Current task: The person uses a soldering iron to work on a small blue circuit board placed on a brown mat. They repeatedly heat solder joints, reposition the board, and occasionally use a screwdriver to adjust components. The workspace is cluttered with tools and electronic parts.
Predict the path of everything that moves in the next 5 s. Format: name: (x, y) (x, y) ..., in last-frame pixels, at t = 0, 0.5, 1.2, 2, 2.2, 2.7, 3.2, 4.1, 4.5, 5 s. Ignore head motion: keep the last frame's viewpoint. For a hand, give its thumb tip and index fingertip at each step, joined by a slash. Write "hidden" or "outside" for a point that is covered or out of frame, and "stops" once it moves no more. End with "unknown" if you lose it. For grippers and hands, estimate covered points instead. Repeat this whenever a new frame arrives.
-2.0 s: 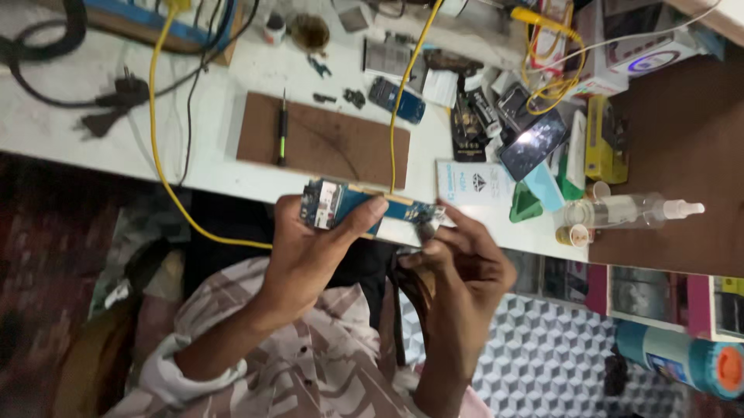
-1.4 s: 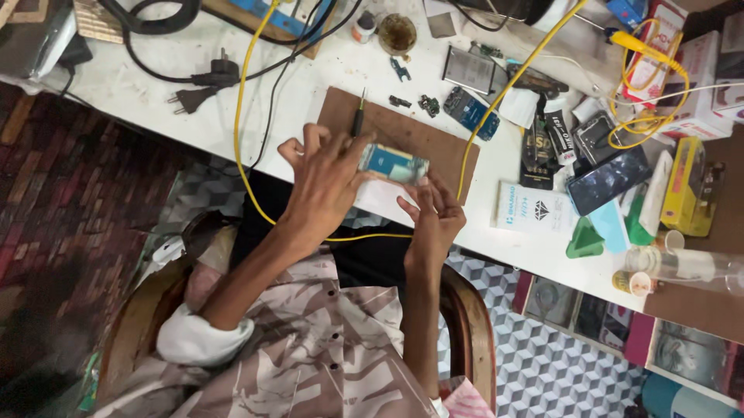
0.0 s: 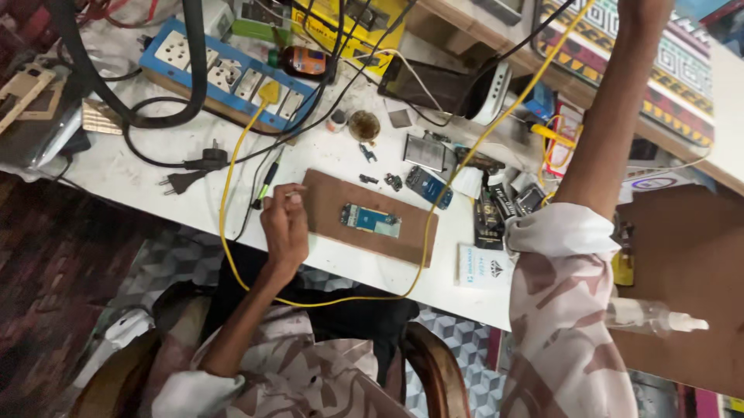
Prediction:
small blue circuit board: (371, 219) (371, 219) (361, 200) stops
yellow soldering iron: hidden hidden (455, 254) (405, 139) (396, 141) (435, 161) (450, 263) (448, 270) (449, 249) (441, 255)
left hand: (299, 196)/(302, 191) (328, 186)/(322, 178) (347, 219)/(337, 188) (347, 214)/(333, 189) (345, 213)/(334, 188) (349, 212)/(337, 185) (351, 214)/(342, 188) (347, 211)/(342, 185) (345, 215)/(341, 187) (344, 213)/(340, 193)
right hand: outside (704, 257)/(673, 242) (485, 275)/(461, 261) (414, 147)/(419, 143) (407, 151)/(412, 146) (458, 174)/(453, 167) (467, 296)/(454, 273) (468, 289)/(451, 274) (460, 267)/(449, 250) (459, 262)/(443, 258)

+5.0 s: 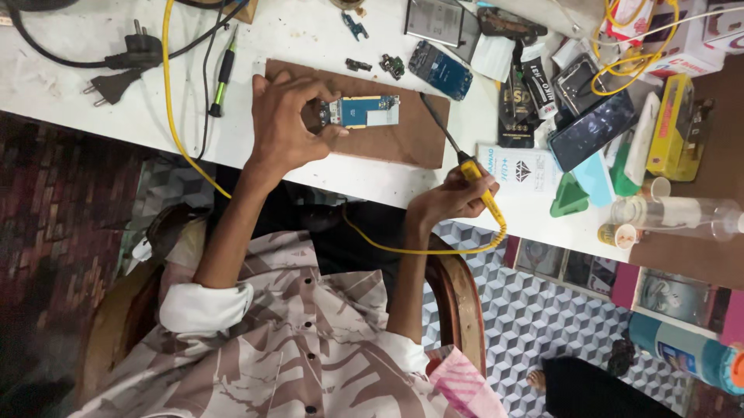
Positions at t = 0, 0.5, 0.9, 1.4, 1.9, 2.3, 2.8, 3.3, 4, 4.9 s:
yellow soldering iron: (470, 171) (452, 173) (448, 171) (448, 170) (443, 145) (445, 99) (442, 57) (450, 43) (450, 61) (471, 48)
left hand: (340, 133)/(330, 106) (345, 131)/(335, 102) (346, 134)/(335, 106) (351, 135)/(339, 104) (346, 127)/(338, 100) (334, 128)/(341, 102) (321, 115)/(322, 108) (459, 71)/(462, 15) (472, 60)/(483, 37) (480, 56)/(493, 25)
right hand: (494, 180)/(473, 174) (475, 183)/(460, 177) (470, 180)/(459, 176) (470, 178)/(457, 173) (463, 147)/(452, 153) (453, 80)/(450, 90) (434, 37)/(445, 58) (427, 63)/(442, 57) (447, 71)/(448, 67) (464, 56)/(475, 64)

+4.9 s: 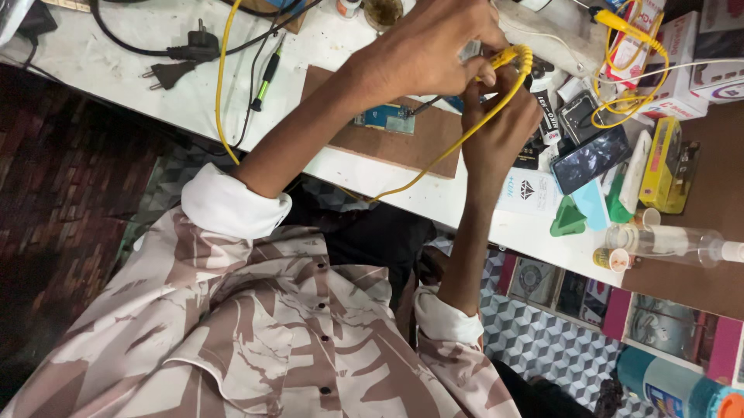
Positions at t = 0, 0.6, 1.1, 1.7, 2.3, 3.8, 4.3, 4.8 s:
yellow soldering iron: (479, 73) (465, 77) (470, 89) (469, 97) (479, 190) (467, 187) (474, 160) (433, 49)
left hand: (486, 80)/(498, 55) (404, 105)/(395, 65) (367, 132)/(364, 94) (369, 136)/(366, 103) (369, 134)/(369, 98) (365, 142)/(368, 105) (366, 141)/(361, 105) (367, 134)/(361, 104)
right hand: (473, 80)/(482, 87) (454, 78)/(484, 88) (465, 76)/(504, 71) (477, 75)/(489, 95) (511, 199)/(485, 193) (495, 197)/(471, 198) (493, 172)/(477, 169) (437, 62)/(442, 46)

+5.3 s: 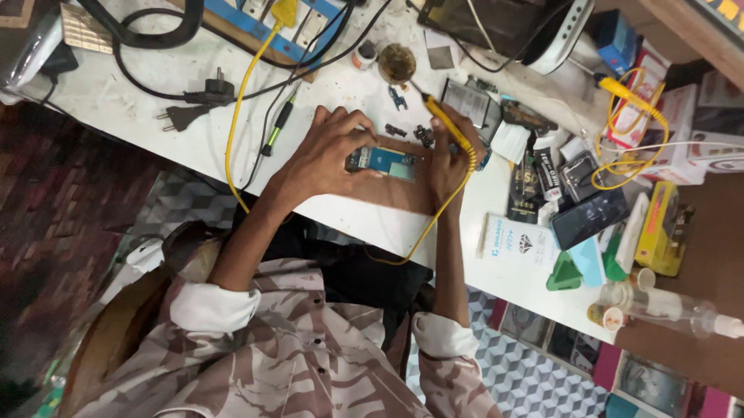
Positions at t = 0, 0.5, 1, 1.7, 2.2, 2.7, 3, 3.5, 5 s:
small blue circuit board: (382, 161) (384, 160) (385, 161) (390, 170) (392, 168) (395, 166) (397, 165) (400, 168) (397, 153)
yellow soldering iron: (434, 107) (465, 215) (426, 237) (457, 242) (455, 241) (457, 240) (457, 237) (452, 235) (471, 231)
left hand: (376, 182)/(370, 150) (376, 180)/(373, 148) (375, 186)/(372, 154) (397, 200)/(413, 160) (400, 201)/(416, 166) (404, 200)/(419, 158) (406, 196)/(418, 165) (404, 202)/(423, 159) (378, 170)/(383, 134)
right hand: (439, 120)/(441, 106) (470, 229)/(467, 226) (426, 255)/(430, 247) (467, 259)/(452, 257) (465, 257)/(451, 255) (466, 256)/(453, 255) (464, 257)/(451, 252) (457, 252)/(448, 251) (467, 248)/(462, 250)

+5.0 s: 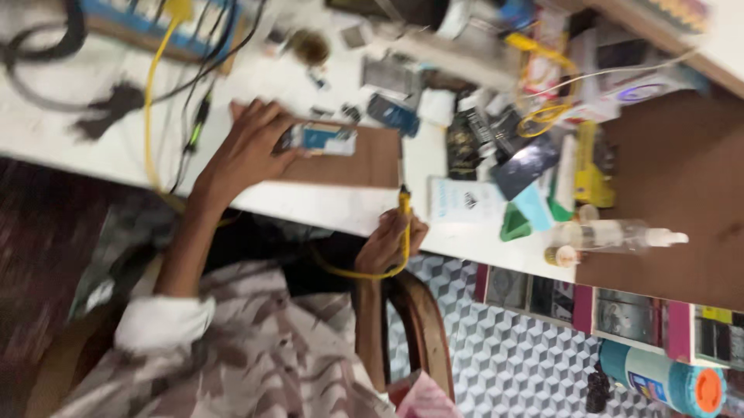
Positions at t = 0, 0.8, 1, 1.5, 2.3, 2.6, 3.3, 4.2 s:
yellow soldering iron: (405, 202) (383, 208) (377, 206) (375, 201) (360, 208) (359, 205) (353, 209) (352, 206)
right hand: (404, 218)/(401, 222) (394, 213)/(389, 225) (392, 211)/(388, 225) (392, 220)/(387, 211) (364, 213)/(367, 219) (362, 207)/(362, 216) (358, 205)/(358, 220) (350, 200)/(352, 209)

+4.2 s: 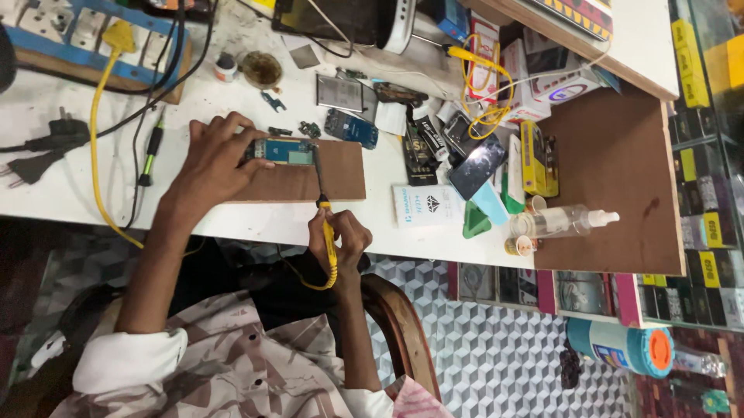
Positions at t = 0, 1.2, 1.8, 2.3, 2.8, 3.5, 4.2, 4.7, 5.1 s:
small blue circuit board: (282, 151) (296, 161) (294, 160) (292, 157) (291, 154) (308, 158) (304, 159) (300, 159) (297, 154)
yellow soldering iron: (325, 214) (356, 141) (323, 107) (304, 109) (326, 103) (364, 162) (365, 170) (363, 171) (380, 182)
left hand: (273, 168)/(264, 140) (280, 177)/(276, 136) (285, 178)/(278, 142) (284, 177)/(277, 145) (277, 175)/(271, 142) (289, 181)/(285, 150) (289, 175)/(286, 143) stops
right hand: (323, 208)/(326, 216) (351, 140)/(358, 138) (317, 118)/(326, 103) (304, 125)/(308, 106) (325, 121)/(328, 106) (363, 183)/(372, 169) (360, 181)/(370, 170) (361, 182)/(371, 170) (382, 192)/(384, 187)

